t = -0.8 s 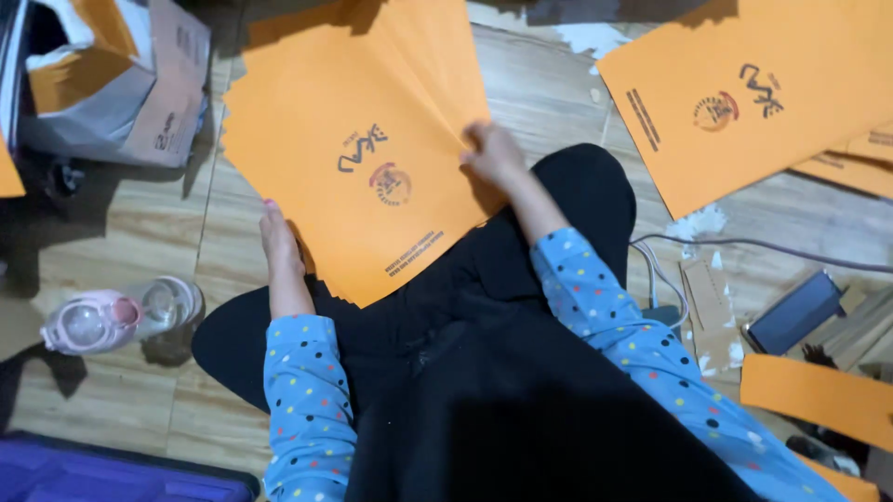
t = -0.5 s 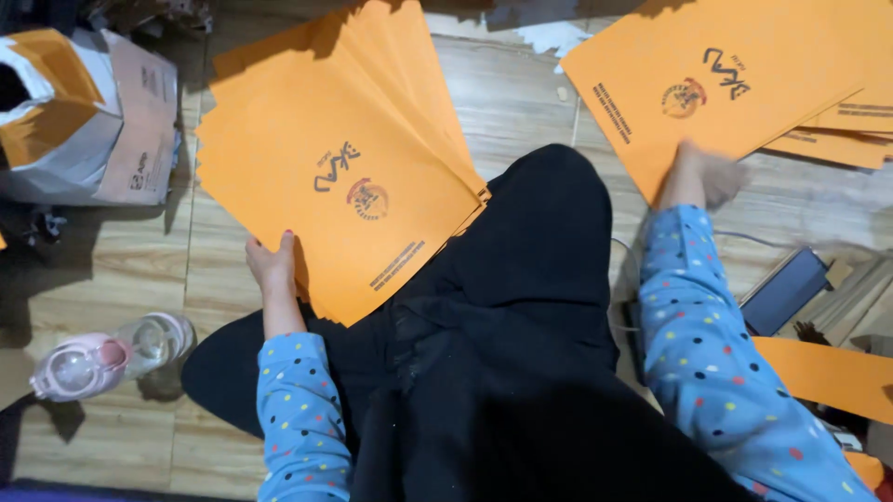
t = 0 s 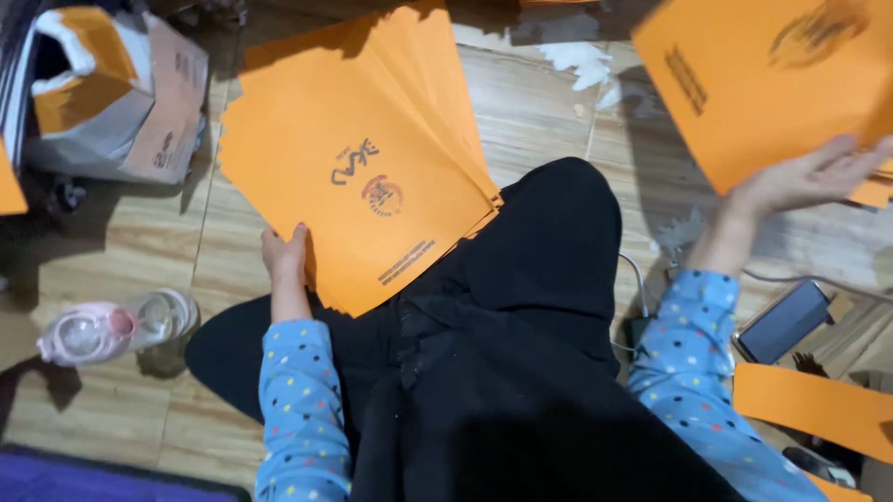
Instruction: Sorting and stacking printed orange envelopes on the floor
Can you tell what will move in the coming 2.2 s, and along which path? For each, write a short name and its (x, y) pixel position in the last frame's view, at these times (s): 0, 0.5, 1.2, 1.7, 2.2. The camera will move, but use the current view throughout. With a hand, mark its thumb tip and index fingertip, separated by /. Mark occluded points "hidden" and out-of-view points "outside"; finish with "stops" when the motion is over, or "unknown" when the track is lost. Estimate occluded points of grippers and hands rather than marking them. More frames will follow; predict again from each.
printed orange envelope: (816, 49) (382, 68) (396, 111) (367, 117) (376, 148)
left hand: (300, 224)/(273, 229) (243, 218)/(279, 186) (348, 242)/(323, 225) (290, 244)/(265, 223) (294, 206)/(271, 222)
right hand: (851, 137)/outside (521, 91)/(510, 93) (500, 145)/(497, 134) (481, 155)/(479, 141) (465, 153)/(479, 133)

